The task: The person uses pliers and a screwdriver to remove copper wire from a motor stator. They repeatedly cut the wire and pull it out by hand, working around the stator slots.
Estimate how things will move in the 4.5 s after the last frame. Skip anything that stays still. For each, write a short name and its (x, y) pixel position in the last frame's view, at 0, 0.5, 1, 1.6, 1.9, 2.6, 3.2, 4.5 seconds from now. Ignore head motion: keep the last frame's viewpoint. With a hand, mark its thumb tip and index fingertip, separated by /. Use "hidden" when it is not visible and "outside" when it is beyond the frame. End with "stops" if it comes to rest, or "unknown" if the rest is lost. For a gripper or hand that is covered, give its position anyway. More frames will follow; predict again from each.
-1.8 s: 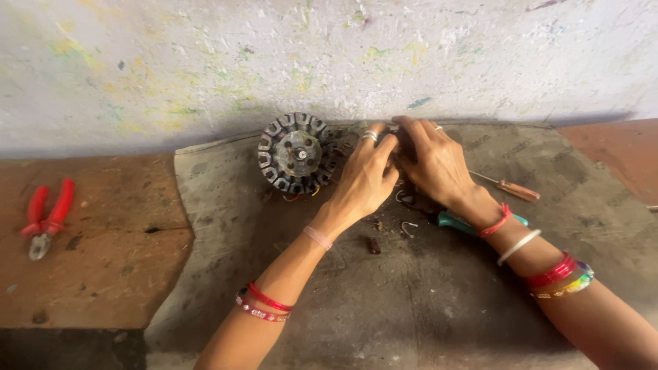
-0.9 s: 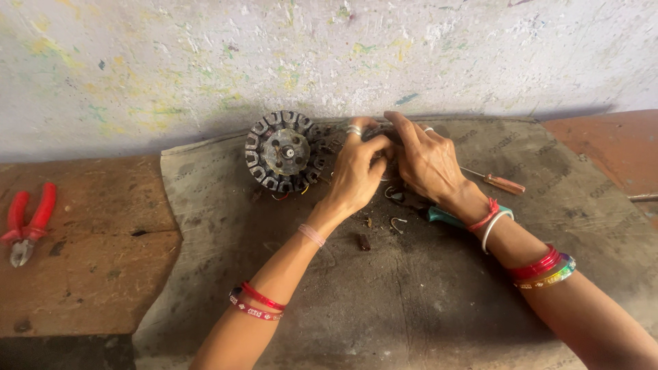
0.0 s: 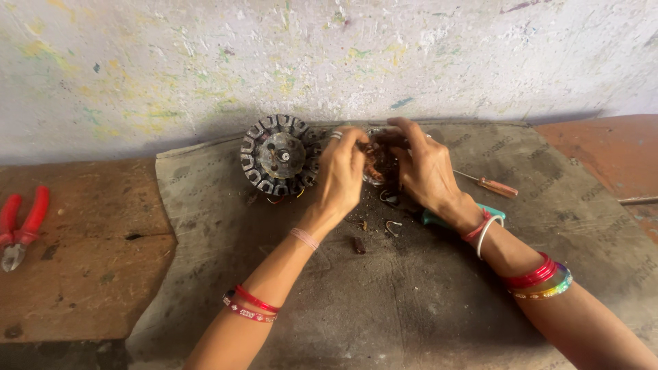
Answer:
teal-handled pliers: (436, 217) (436, 217) (436, 217) (436, 217) (436, 217) (436, 217) (436, 212) (428, 190)
left hand: (359, 147)/(366, 145) (379, 160)/(372, 147) (380, 158)/(374, 154) (375, 158)/(370, 148) (378, 154)/(371, 147) (379, 168)/(370, 148) (375, 158)/(370, 147) (380, 163)/(376, 152)
right hand: (399, 149)/(394, 117) (392, 153)/(392, 122) (391, 151)/(397, 115) (390, 151)/(395, 122) (393, 149)/(397, 122) (397, 149)/(403, 122) (475, 231)/(462, 200) (414, 189)/(428, 208)

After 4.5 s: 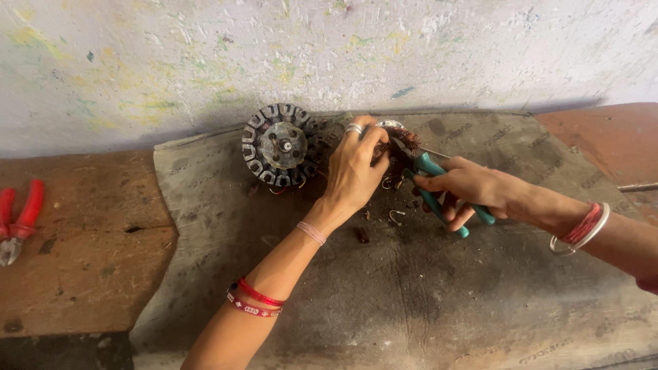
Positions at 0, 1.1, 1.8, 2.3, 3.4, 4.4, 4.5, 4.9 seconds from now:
teal-handled pliers: (434, 179) (453, 182) (443, 211) stops
left hand: (385, 153)/(382, 141) (377, 147)/(377, 140) (376, 148)/(376, 132) (374, 143)/(372, 133) (383, 146)/(382, 118) (382, 133)/(383, 123) (389, 141)/(385, 128) (397, 170)/(391, 129)
right hand: (419, 179)/(432, 198) (447, 204)/(466, 203) (388, 151)/(385, 110) (388, 138)/(391, 110) (403, 148)/(406, 114) (404, 153)/(408, 119) (404, 153)/(407, 118) (414, 158)/(410, 118)

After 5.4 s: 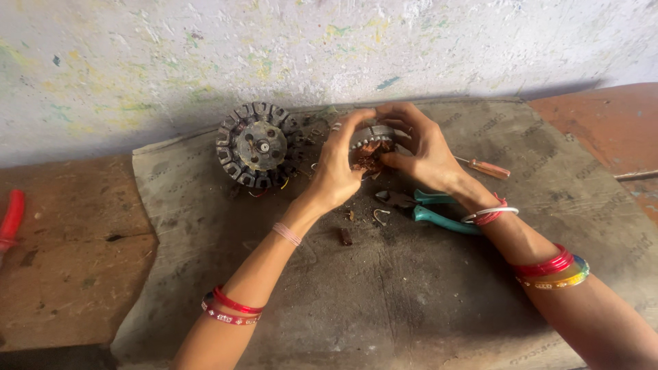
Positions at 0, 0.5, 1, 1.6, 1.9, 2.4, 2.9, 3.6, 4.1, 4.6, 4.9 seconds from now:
left hand: (360, 169)/(374, 117) (369, 161)/(370, 120) (363, 175)/(365, 121) (377, 182)/(367, 122) (368, 182)/(371, 117) (367, 166)/(371, 122) (367, 162)/(369, 130) (363, 149)/(364, 125) (358, 141)/(355, 121) (364, 139)/(354, 110) (370, 155)/(358, 110)
right hand: (385, 162)/(380, 111) (385, 165)/(378, 115) (387, 164)/(378, 120) (384, 153)/(377, 117) (369, 176)/(370, 118) (377, 178)/(370, 118) (364, 188)/(371, 110) (365, 176)/(374, 116) (376, 178)/(373, 111) (370, 156)/(385, 107) (381, 157)/(379, 113)

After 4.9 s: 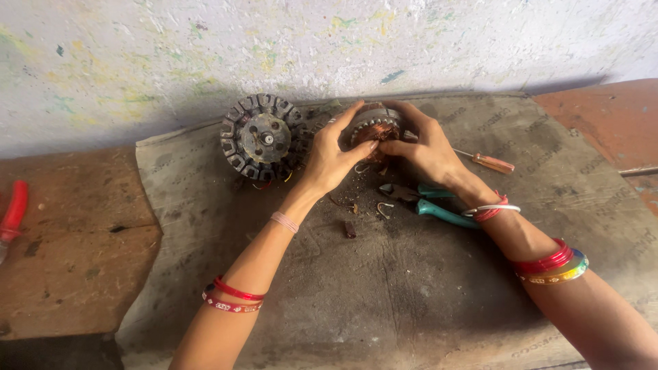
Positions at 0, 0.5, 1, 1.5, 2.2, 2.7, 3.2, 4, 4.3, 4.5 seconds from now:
left hand: (375, 147)/(363, 100) (373, 156)/(366, 106) (369, 154)/(364, 105) (363, 142)/(342, 104) (388, 154)/(364, 103) (390, 162)/(376, 107) (391, 162)/(377, 110) (377, 144)/(371, 111) (380, 158)/(377, 119) (381, 169)/(380, 139)
right hand: (386, 149)/(384, 104) (383, 153)/(387, 99) (383, 153)/(384, 103) (386, 140)/(381, 107) (386, 133)/(384, 101) (388, 147)/(367, 97) (390, 149)/(373, 97) (391, 126)/(395, 103) (385, 139)/(386, 112) (380, 156)/(380, 117)

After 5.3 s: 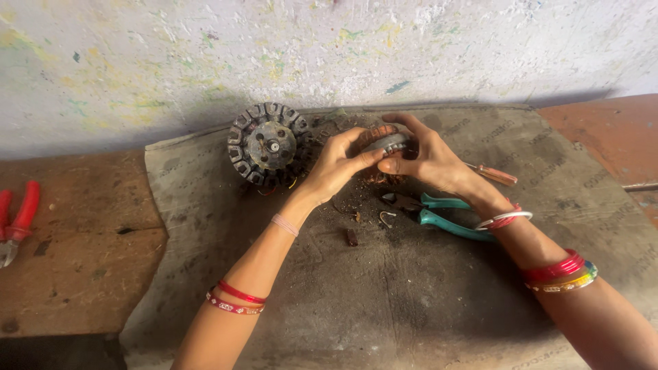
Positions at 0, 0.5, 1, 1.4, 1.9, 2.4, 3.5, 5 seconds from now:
small motor stator with copper windings: (381, 147) (361, 139) (362, 139) (364, 144) (365, 144) (362, 143) (366, 147) (361, 143)
screwdriver with orange handle: (475, 166) (451, 156) (468, 93) (448, 127) (447, 151) (450, 153) (440, 167) (430, 182)
left hand: (380, 156)/(383, 144) (352, 129)/(349, 106) (374, 162)/(354, 109) (370, 166)/(358, 124) (361, 164)/(365, 121) (356, 161)/(367, 118) (363, 134)/(376, 131) (380, 170)/(361, 128)
right hand: (379, 168)/(383, 118) (440, 166)/(450, 156) (470, 107)/(463, 112) (450, 133)/(441, 115) (458, 156)/(452, 146) (462, 156)/(456, 147) (472, 184)/(454, 171) (451, 195)/(436, 179)

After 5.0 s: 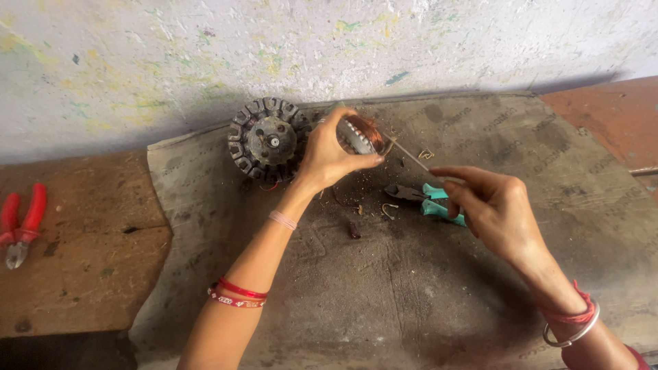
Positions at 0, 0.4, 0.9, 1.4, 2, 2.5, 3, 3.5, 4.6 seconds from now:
screwdriver with orange handle: (429, 172) (422, 180) (425, 178) (419, 184) (419, 179) (428, 152) (431, 141) (417, 172) (456, 176)
left hand: (379, 162)/(360, 121) (377, 147)/(350, 117) (362, 156)/(354, 110) (363, 155)/(355, 110) (385, 151)/(356, 118) (378, 156)/(364, 117) (378, 152)/(361, 124) (388, 161)/(367, 121) (386, 165)/(354, 112)
right hand: (450, 184)/(435, 169) (437, 191)/(429, 176) (442, 192)/(432, 178) (435, 197)/(424, 180) (427, 193)/(421, 179) (432, 150)/(429, 149) (438, 142)/(429, 142) (437, 183)/(419, 164) (475, 192)/(473, 190)

